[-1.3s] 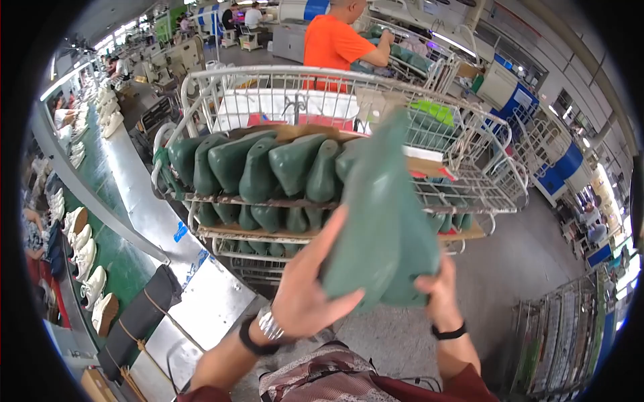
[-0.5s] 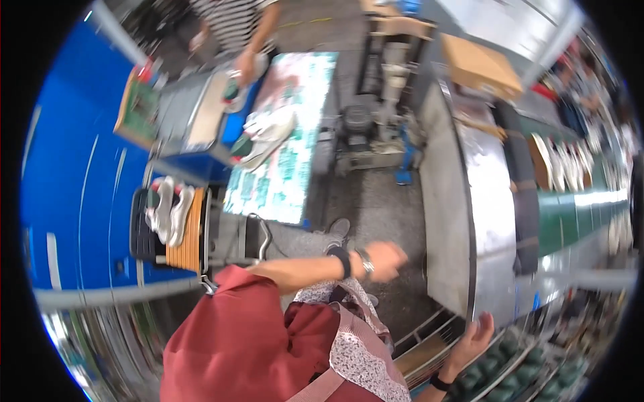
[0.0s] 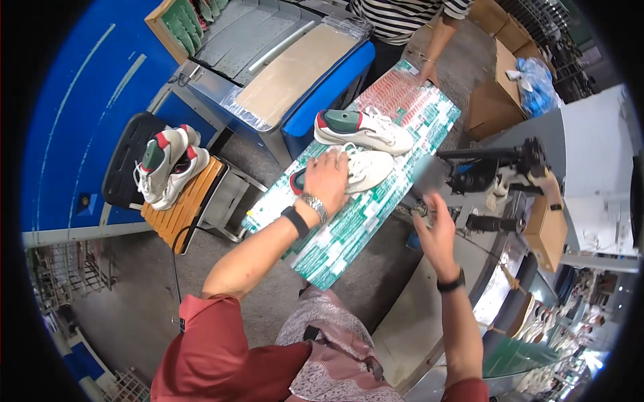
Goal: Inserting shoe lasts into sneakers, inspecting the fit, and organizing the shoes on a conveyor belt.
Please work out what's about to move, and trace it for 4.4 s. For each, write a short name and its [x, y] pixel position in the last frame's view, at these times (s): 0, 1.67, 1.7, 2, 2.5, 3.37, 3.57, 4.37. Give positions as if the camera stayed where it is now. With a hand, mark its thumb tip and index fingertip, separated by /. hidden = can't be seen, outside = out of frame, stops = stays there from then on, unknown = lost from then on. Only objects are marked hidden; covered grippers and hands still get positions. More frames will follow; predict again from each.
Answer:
white sneaker with red heel trim: [350, 171] [522, 308] [525, 301] [533, 262] [525, 261] [498, 294] [455, 319] [517, 289]
green shoe last: [300, 181] [540, 276] [542, 270] hidden hidden [534, 253] [528, 263] [469, 369]
left hand: [346, 188]/[344, 156] [498, 300]/[523, 292] [499, 295]/[526, 284] [507, 261]/[529, 233] [496, 262]/[493, 241] [485, 300]/[483, 287] [427, 321]/[433, 293] [490, 287]/[503, 274]
right hand: [416, 218]/[432, 192] [521, 299]/[527, 277] [522, 293]/[534, 271] [530, 250]/[552, 236] [528, 255]/[554, 234] [518, 293]/[527, 283] [523, 257]/[510, 242] [461, 363]/[472, 368]

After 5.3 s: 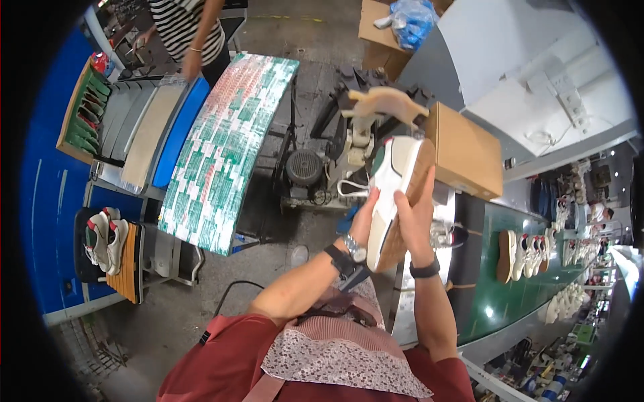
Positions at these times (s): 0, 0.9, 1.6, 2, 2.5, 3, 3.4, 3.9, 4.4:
white sneaker with red heel trim: [443, 236] [443, 236] [443, 236] [443, 236] [443, 236] [504, 272] [499, 266] [499, 266] hidden
white sneaker with red heel trim: [399, 201] [400, 198] [334, 273] [365, 282] [409, 232] [477, 252] [485, 257] stops
green shoe last: hidden hidden [430, 351] [430, 351] [430, 351] [411, 362] [405, 375] outside hidden
green shoe last: [378, 161] hidden [361, 184] [466, 270] [424, 353] [414, 351] [412, 353] outside hidden
left hand: [375, 190]/[402, 197] [376, 192]/[406, 195] [314, 266]/[323, 257] [353, 272]/[357, 255] [422, 231]/[430, 221] [466, 280]/[468, 273] [403, 346]/[404, 342] outside outside
right hand: [400, 193]/[434, 169] [385, 212]/[419, 170] [363, 196]/[356, 182] [444, 295]/[481, 285] [421, 341]/[434, 342] [414, 341]/[389, 348] [392, 359]/[385, 361] outside outside

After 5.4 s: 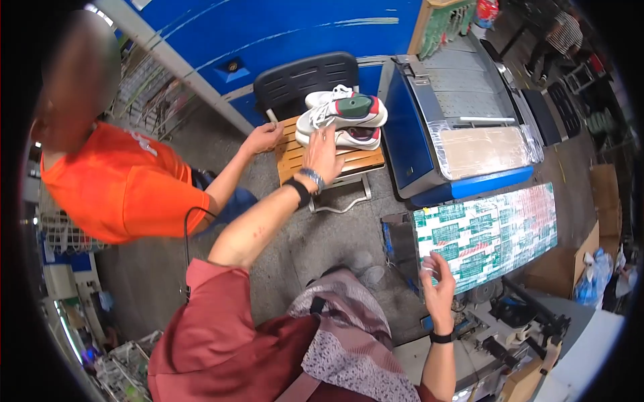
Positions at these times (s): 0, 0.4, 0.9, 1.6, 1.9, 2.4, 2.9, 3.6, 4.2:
white sneaker with red heel trim: [341, 114] [342, 124] [317, 139] [285, 177] [293, 183] [306, 166] [305, 165] [296, 162] [298, 165]
white sneaker with red heel trim: [327, 97] [327, 97] [327, 97] [336, 112] [330, 112] [344, 117] stops
white sneaker with pink insole: [344, 139] [344, 139] [344, 139] [344, 139] [344, 139] [337, 147] [336, 147] [338, 156] [332, 152]
green shoe last: [354, 106] [352, 114] [295, 121] [277, 157] [302, 170] [315, 162] [315, 160] [293, 167] [302, 168]
green shoe last: hidden [362, 103] [362, 103] [362, 112] [356, 113] [367, 116] stops
left hand: [340, 156]/[334, 126] [340, 137]/[337, 112] [310, 168]/[289, 146] [288, 195]/[276, 181] [295, 194]/[301, 181] [311, 176]/[320, 167] [322, 184]/[292, 171] [306, 184]/[281, 173] [309, 185]/[284, 180]
right hand: [423, 272]/[432, 255] [399, 233]/[404, 218] [377, 178]/[390, 164] [360, 127]/[363, 102] [354, 130]/[351, 112] [348, 160]/[349, 153] [364, 145]/[362, 126] [357, 156]/[361, 152] [352, 151]/[351, 139]

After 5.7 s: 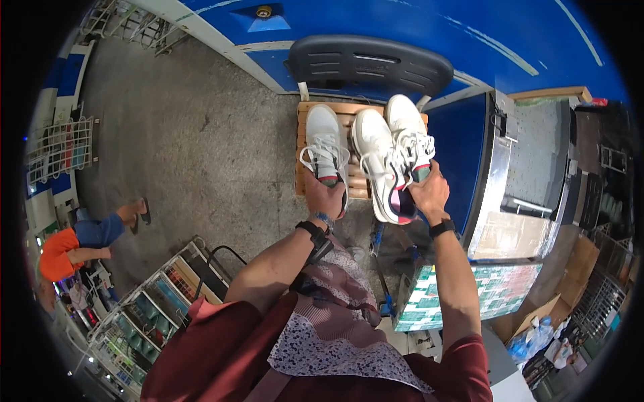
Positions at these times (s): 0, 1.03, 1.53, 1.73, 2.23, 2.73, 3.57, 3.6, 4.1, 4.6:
white sneaker with red heel trim: [325, 156] [414, 323] [388, 389] outside outside [431, 390] [429, 396] [430, 396] [403, 400] [401, 370]
white sneaker with red heel trim: [412, 139] [377, 388] outside stops
white sneaker with pink insole: [380, 166] [375, 375] [357, 392] outside stops
green shoe last: [329, 184] [385, 326] [379, 390] outside outside hidden hidden hidden [438, 400] outside
green shoe last: [423, 173] [363, 374] outside outside stops
left hand: [339, 182]/[310, 162] [391, 328]/[410, 315] [387, 391]/[387, 387] outside outside/[420, 401] [436, 385]/[431, 382] [434, 388]/[421, 382] [435, 390]/[421, 383] [399, 396]/[408, 389] [398, 372]/[409, 366]
right hand: [413, 178]/[430, 159] [358, 385]/[359, 386] [345, 401]/outside outside outside [442, 397]/[447, 401] [437, 401]/outside [436, 401]/outside outside outside

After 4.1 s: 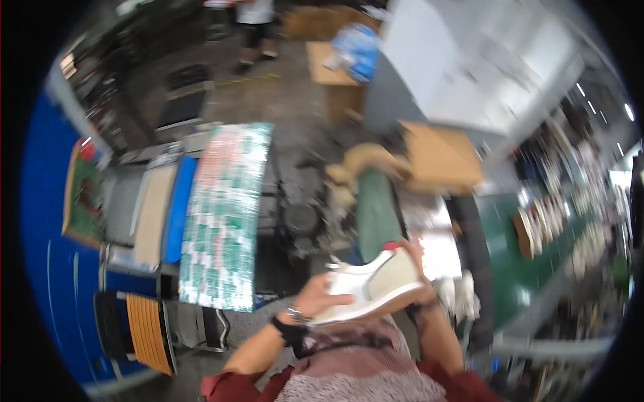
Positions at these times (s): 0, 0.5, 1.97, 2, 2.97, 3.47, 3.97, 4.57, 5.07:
white sneaker with red heel trim: [367, 288] [353, 285] hidden hidden hidden hidden hidden [446, 238] [446, 238]
white sneaker with red heel trim: [466, 299] [466, 299] [448, 264] [440, 259] [395, 221] [394, 226] [357, 291] [375, 270] [441, 270]
green shoe last: [377, 213] [417, 247] hidden hidden hidden hidden hidden [446, 376] [446, 376]
green shoe last: [466, 327] [466, 327] [442, 237] [431, 230] hidden hidden [371, 216] [461, 289] [446, 362]
left hand: [352, 301]/[351, 282] [342, 291]/[333, 276] [449, 284]/[444, 258] [444, 273]/[436, 252] [371, 216]/[395, 217] [377, 220]/[398, 223] [345, 303]/[344, 284] [391, 277]/[386, 256] [442, 265]/[458, 251]
right hand: [415, 250]/[396, 237] [464, 275]/[437, 246] [481, 272]/[482, 246] [462, 265]/[472, 240] [385, 208]/[403, 181] [389, 218]/[411, 190] [393, 240]/[382, 229] [467, 302]/[459, 284] [436, 363]/[448, 366]

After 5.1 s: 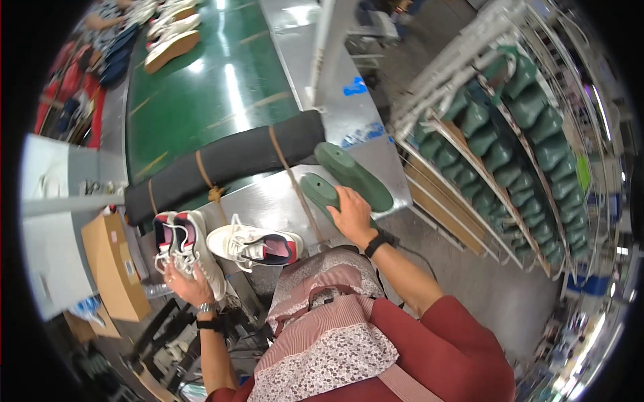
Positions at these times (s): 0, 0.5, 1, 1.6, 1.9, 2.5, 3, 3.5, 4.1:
white sneaker with red heel trim: [199, 253] hidden hidden hidden hidden [190, 268] stops
green shoe last: [354, 176] [346, 161] [336, 165] [438, 248] [472, 269] [481, 284] [481, 286] [463, 245] [468, 172]
green shoe last: [324, 197] [351, 203] [372, 193] [470, 266] [520, 287] [553, 250] stops
left hand: [191, 269]/[169, 261] [311, 179]/[317, 145] [326, 169]/[325, 179] [445, 270]/[440, 243] [480, 294]/[480, 268] [495, 307]/[488, 284] [509, 305]/[497, 285] [478, 194]/[468, 203] [456, 133]/[459, 107]
right hand: [324, 215]/[331, 192] [344, 210]/[334, 196] [331, 215]/[364, 214] [463, 283]/[458, 270] [515, 304]/[507, 291] [547, 253]/[545, 246] [524, 274]/[517, 260] [494, 285]/[488, 257] [493, 214]/[502, 196]

